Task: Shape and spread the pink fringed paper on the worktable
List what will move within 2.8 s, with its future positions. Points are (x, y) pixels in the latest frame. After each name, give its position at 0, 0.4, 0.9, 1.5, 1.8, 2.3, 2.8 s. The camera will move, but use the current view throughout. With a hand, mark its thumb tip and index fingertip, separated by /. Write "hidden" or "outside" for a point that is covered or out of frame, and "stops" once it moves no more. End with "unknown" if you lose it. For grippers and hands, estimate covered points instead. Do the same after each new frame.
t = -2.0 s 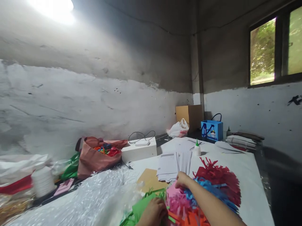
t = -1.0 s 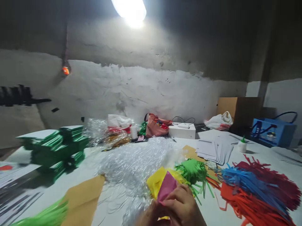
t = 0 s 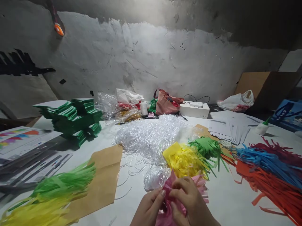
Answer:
left hand: (169, 190)/(172, 206) (169, 192)/(172, 194) (170, 193)/(175, 193) (171, 193)/(176, 195) (172, 196)/(176, 200) (173, 197)/(175, 205) (168, 196)/(170, 208)
right hand: (174, 201)/(169, 199) (175, 196)/(171, 200) (174, 194)/(170, 195) (172, 198)/(168, 193) (176, 196)/(172, 200) (176, 199)/(176, 204) (174, 195)/(175, 201)

